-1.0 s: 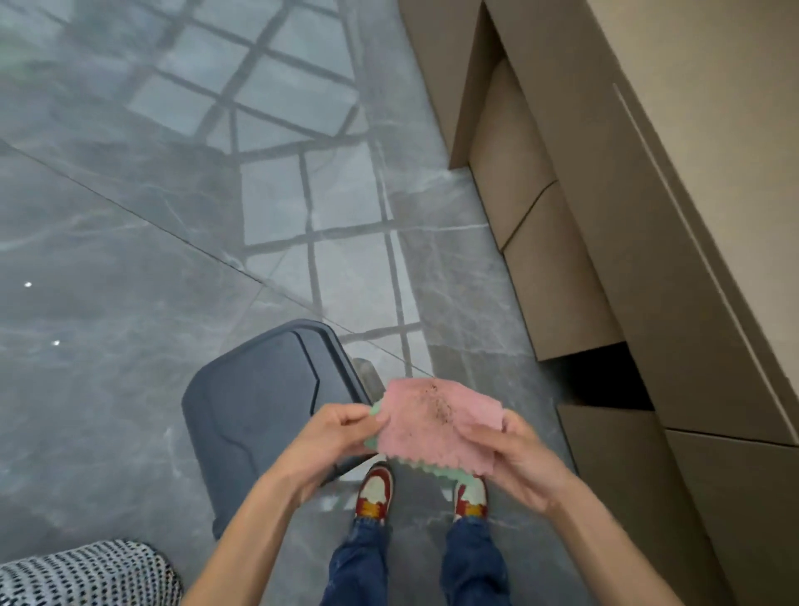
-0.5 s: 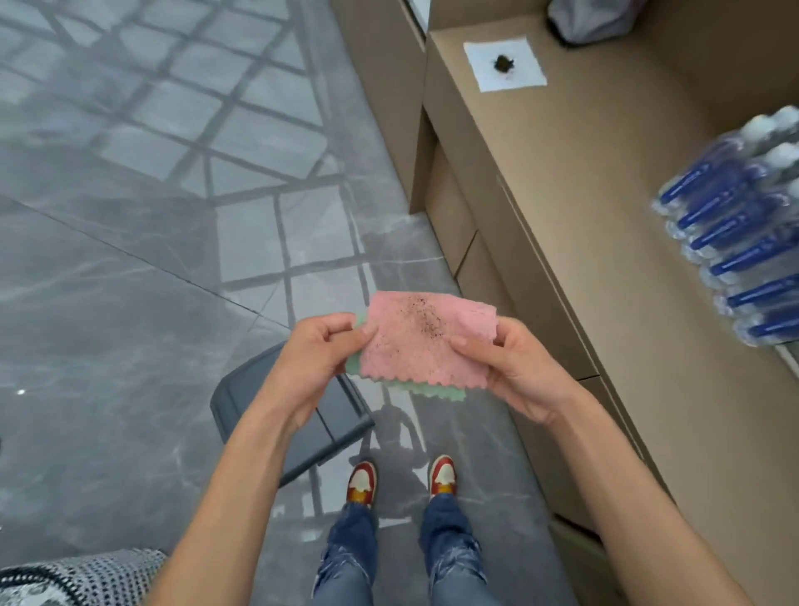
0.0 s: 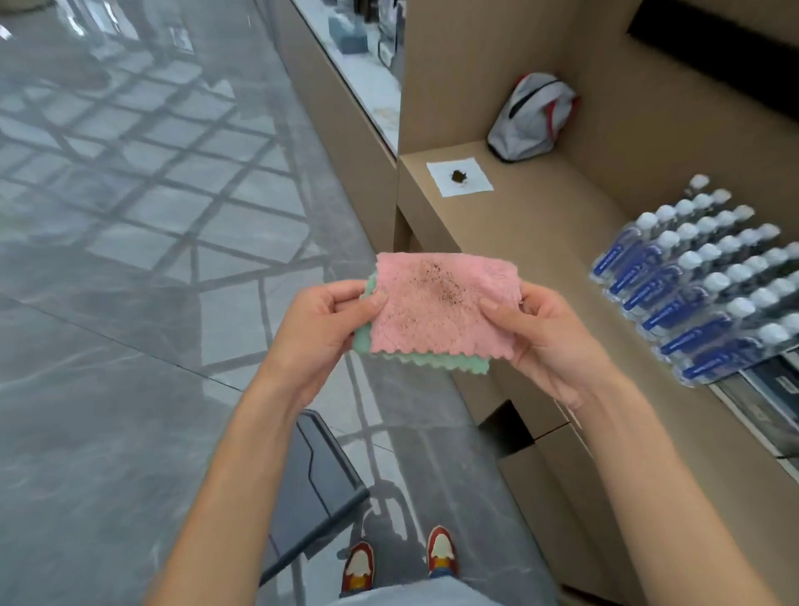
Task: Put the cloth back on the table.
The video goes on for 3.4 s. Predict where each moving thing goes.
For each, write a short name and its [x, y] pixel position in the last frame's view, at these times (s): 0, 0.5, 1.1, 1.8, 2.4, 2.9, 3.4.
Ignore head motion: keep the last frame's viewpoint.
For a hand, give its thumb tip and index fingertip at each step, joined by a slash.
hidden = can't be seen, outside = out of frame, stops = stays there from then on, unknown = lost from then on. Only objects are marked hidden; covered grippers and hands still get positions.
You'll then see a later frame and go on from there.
pink and green cleaning cloth: [442, 309] [438, 286] [525, 196] [522, 148] [495, 194] [491, 222] [490, 220]
left hand: [382, 300]/[399, 294] [385, 271]/[400, 263] [486, 184]/[499, 178] [497, 135]/[506, 125] [479, 178]/[491, 171] [479, 204]/[489, 206] [480, 199]/[480, 197]
right hand: [485, 309]/[463, 284] [480, 293]/[464, 268] [554, 198]/[539, 186] [543, 155]/[540, 147] [508, 206]/[521, 203] [501, 241]/[502, 229] [506, 235]/[509, 246]

